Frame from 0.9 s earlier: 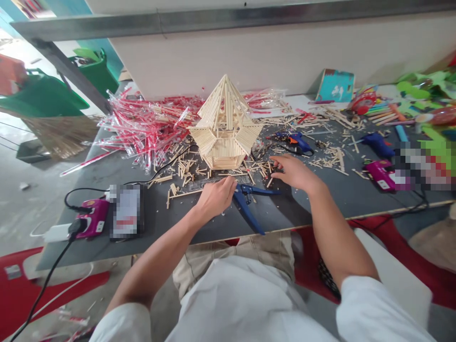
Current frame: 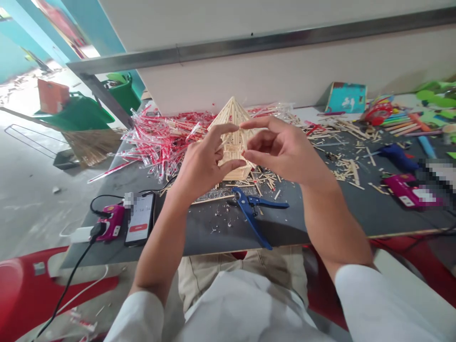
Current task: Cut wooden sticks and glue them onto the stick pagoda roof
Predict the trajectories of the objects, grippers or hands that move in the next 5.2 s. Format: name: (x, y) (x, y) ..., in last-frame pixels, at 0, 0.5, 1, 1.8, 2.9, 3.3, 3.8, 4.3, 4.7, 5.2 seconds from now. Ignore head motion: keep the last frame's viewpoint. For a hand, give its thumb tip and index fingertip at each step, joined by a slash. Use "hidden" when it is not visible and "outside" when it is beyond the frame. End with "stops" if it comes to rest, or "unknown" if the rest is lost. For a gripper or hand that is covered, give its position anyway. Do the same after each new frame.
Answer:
blue glue gun with orange trigger: hidden hidden hidden hidden (281, 104) (274, 108) stops
short wooden stick: (242, 141) (238, 128) (236, 131) (167, 112) (204, 134) stops
short wooden stick: hidden hidden hidden (154, 119) (191, 132) stops
left hand: (242, 161)/(237, 131) (237, 146)/(234, 120) (237, 147)/(234, 123) (176, 130)/(160, 103) (205, 147)/(203, 127) stops
right hand: (244, 155)/(241, 127) (234, 142)/(237, 122) (235, 145)/(235, 127) unknown

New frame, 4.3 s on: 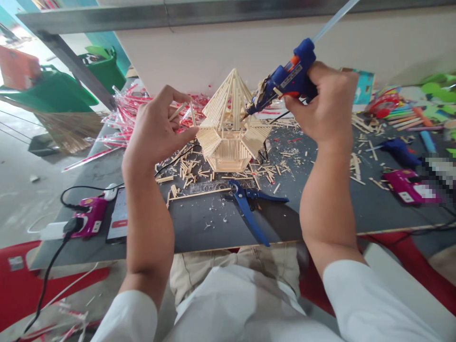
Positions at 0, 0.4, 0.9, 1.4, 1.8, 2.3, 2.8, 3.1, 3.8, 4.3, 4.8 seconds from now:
blue glue gun with orange trigger: (291, 78) (294, 75) (298, 69) (303, 62) (305, 59) (318, 77) (330, 156) stops
short wooden stick: (193, 114) (194, 113) (195, 115) (196, 113) (197, 114) (199, 115) (222, 120) (238, 121) (236, 120) (228, 126) (230, 126)
short wooden stick: (177, 112) (177, 112) (179, 113) (180, 112) (181, 113) (182, 115) (200, 120) (213, 123) (209, 112) (207, 113) (210, 115)
left hand: (194, 135)/(193, 107) (195, 135)/(193, 105) (196, 134)/(193, 107) (197, 135)/(194, 106) (199, 135)/(197, 107) (198, 134)/(198, 109) (218, 136)/(219, 111) (232, 140)/(236, 110) (230, 116)/(229, 126) (227, 118)/(224, 128) (228, 120)/(225, 130)
right hand: (285, 98)/(282, 69) (285, 97)/(286, 81) (287, 94)/(288, 81) (287, 91)/(297, 80) (285, 90)/(297, 74) (305, 100)/(318, 91) (299, 115)/(303, 110) (241, 123)/(242, 111) (229, 125)/(233, 107) (228, 145)/(222, 110) (234, 141)/(228, 118)

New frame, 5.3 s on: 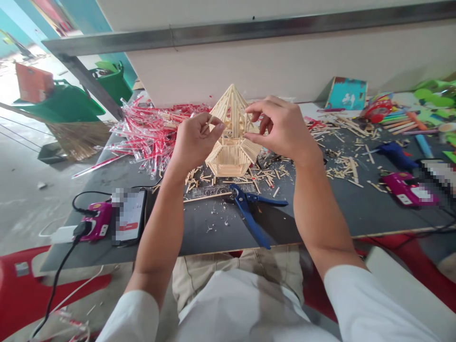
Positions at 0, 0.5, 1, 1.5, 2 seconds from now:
left hand: (221, 128)/(219, 132) (221, 129)/(221, 132) (225, 133)/(226, 134) (227, 134)/(231, 126) (230, 137)/(231, 126)
right hand: (245, 138)/(244, 116) (240, 139)/(237, 117) (236, 139)/(235, 116) (242, 138)/(238, 120) (241, 138)/(238, 123)

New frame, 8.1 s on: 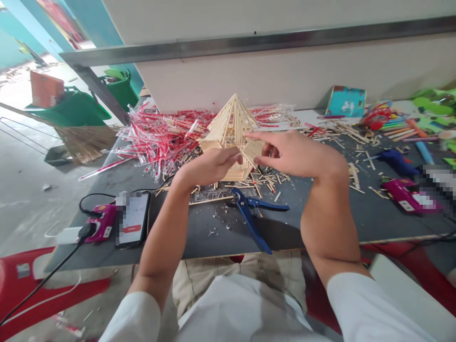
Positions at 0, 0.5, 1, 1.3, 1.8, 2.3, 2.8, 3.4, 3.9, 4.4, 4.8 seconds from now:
short wooden stick: hidden hidden (251, 142) (246, 142) (246, 137) (245, 135) (245, 136) hidden hidden hidden hidden
left hand: (238, 157)/(241, 163) (258, 158)/(257, 167) (255, 146)/(258, 157) (251, 145)/(257, 156) (249, 143)/(255, 149) (249, 141)/(253, 148) (249, 142)/(251, 149) (246, 144)/(250, 148) stops
right hand: (257, 160)/(244, 135) (255, 141)/(251, 141) (252, 142)/(253, 141) (247, 141)/(250, 141) (248, 137)/(250, 134) (247, 132)/(245, 134) (244, 131)/(242, 137) (244, 132)/(241, 137) (242, 135)/(241, 138) stops

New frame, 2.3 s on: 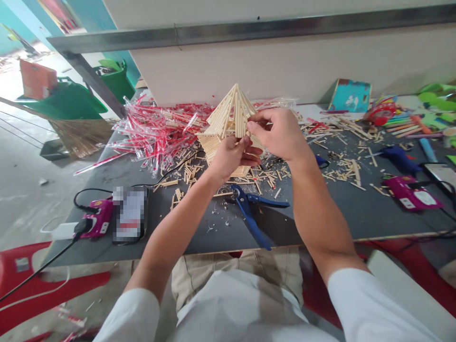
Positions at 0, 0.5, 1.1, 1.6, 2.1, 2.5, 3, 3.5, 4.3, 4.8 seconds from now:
short wooden stick: (247, 128) (246, 130) hidden hidden hidden hidden hidden hidden (243, 179) (242, 185)
left hand: (250, 135)/(254, 142) (250, 136)/(253, 144) (247, 138)/(251, 143) (246, 140)/(251, 143) (247, 140)/(251, 142) (247, 141)/(251, 142) (248, 141)/(250, 143) (248, 140)/(248, 142) (239, 183)/(237, 193) (239, 189)/(237, 195)
right hand: (248, 125)/(246, 128) (246, 125)/(243, 131) (246, 125)/(242, 130) (243, 128)/(242, 132) (244, 129)/(243, 131) (243, 128)/(243, 130) (244, 128)/(243, 130) (242, 129)/(244, 132) (248, 186)/(252, 180) (240, 188)/(243, 186)

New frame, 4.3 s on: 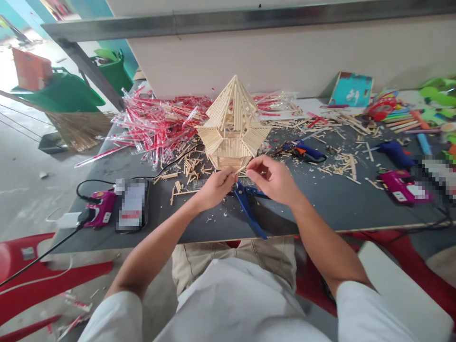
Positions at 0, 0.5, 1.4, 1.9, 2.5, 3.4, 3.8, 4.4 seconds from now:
blue hand cutters: (248, 201) (248, 201) (248, 201) (248, 201) (243, 198) (247, 187) (245, 186) (242, 187)
left hand: (237, 175)/(235, 184) (237, 181)/(235, 187) (237, 178)/(235, 187) (231, 178)/(236, 177) (227, 176)/(230, 177) (230, 181)/(235, 179) stops
right hand: (246, 177)/(249, 172) (238, 180)/(241, 179) (239, 180)/(241, 181) (244, 177)/(245, 171) (250, 214)/(259, 189) (256, 197)/(251, 199) (254, 198)/(248, 198) (251, 200)/(246, 196)

